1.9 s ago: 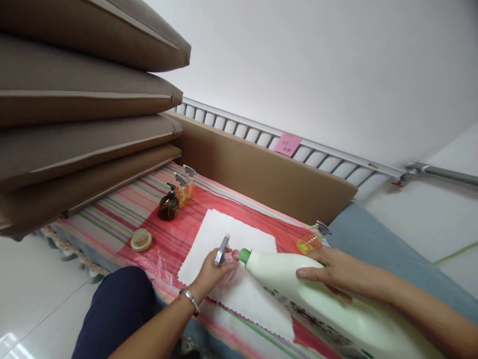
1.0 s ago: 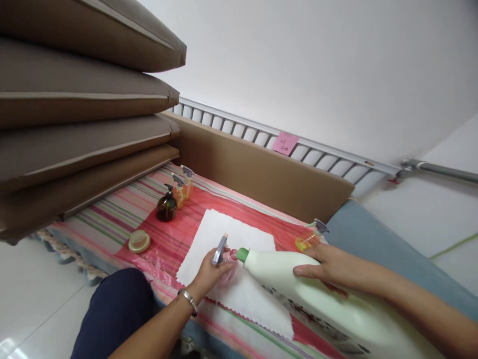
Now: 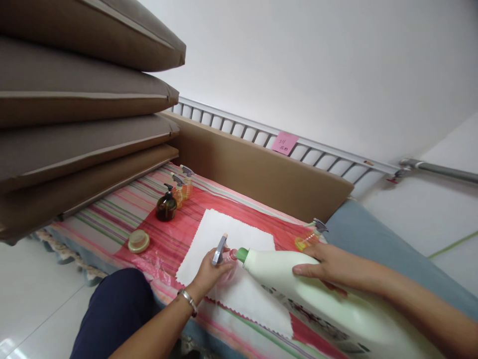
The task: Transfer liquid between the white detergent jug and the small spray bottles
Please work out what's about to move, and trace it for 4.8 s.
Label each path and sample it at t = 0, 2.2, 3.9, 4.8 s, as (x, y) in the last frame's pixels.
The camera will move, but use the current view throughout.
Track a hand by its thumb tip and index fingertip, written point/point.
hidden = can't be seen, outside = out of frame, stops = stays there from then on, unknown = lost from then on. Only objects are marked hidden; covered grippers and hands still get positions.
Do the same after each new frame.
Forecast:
white detergent jug: (326, 300) hidden (289, 256) (289, 256)
gray trigger spray head: (220, 250) (217, 248) (237, 214) (244, 241)

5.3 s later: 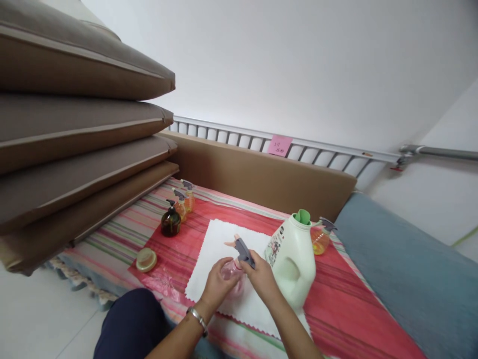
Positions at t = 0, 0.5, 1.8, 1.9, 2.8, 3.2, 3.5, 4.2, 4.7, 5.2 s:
pink spray bottle: (232, 277) (232, 275) (235, 279) (239, 285) (232, 283) (230, 283) stops
left hand: (239, 274)/(233, 259) (241, 274)/(234, 259) (238, 262)/(240, 253) (243, 266)/(243, 255) (243, 268)/(242, 256) (242, 269)/(237, 260) (241, 267)/(240, 259) (241, 273)/(241, 259) (242, 273)/(243, 262) (240, 274)/(244, 265)
right hand: (244, 262)/(239, 256) (239, 262)/(240, 260) (240, 263)/(239, 255) (240, 265)/(238, 257) (240, 248)/(243, 235) stops

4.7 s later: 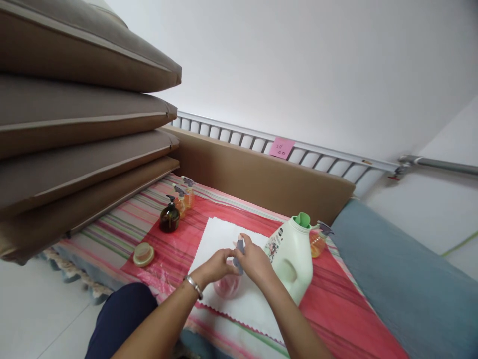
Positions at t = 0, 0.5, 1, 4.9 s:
left hand: (241, 273)/(242, 262) (239, 274)/(243, 266) (239, 273)/(245, 266) (216, 277)/(220, 268)

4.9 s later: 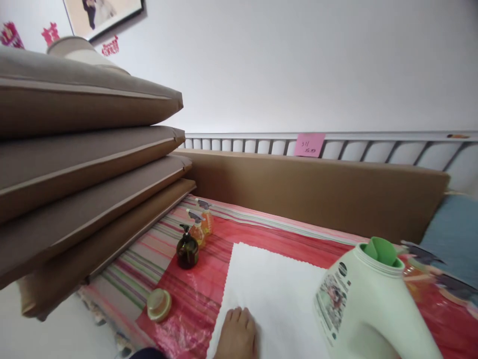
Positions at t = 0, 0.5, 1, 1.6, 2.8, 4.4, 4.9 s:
dark green spray bottle: (187, 252) (187, 252) (191, 253) (269, 317) (259, 324) hidden hidden
black spray head: (185, 230) (185, 230) (197, 228) (277, 290) (259, 284) hidden hidden
left hand: (252, 337)/(257, 321) (252, 327)/(252, 311) (254, 319)/(260, 310) (272, 327)/(264, 283) (261, 310)/(258, 293) unknown

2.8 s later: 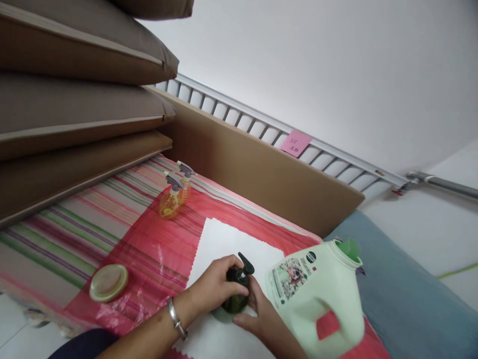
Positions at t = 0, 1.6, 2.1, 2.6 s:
black spray head: (244, 266) hidden hidden (208, 247)

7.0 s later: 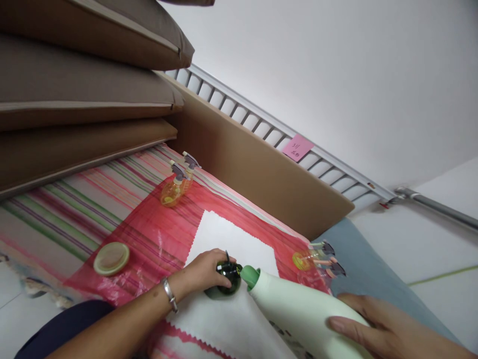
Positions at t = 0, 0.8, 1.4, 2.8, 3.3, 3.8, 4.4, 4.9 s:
white detergent jug: (310, 318) (310, 317) (311, 319) hidden (280, 247) (272, 252) (274, 249) (274, 249)
dark green spray bottle: (223, 280) (223, 280) (224, 280) (227, 279) (234, 276) (223, 281) stops
black spray head: (225, 264) (225, 263) (225, 265) (222, 262) (221, 260) (215, 241) (224, 253) (311, 271)
left hand: (229, 288)/(237, 265) (229, 288)/(237, 264) (230, 288)/(237, 264) (228, 283)/(233, 259) (229, 281)/(232, 257) (226, 254)/(226, 239) (235, 252)/(243, 248) (235, 271)/(235, 245)

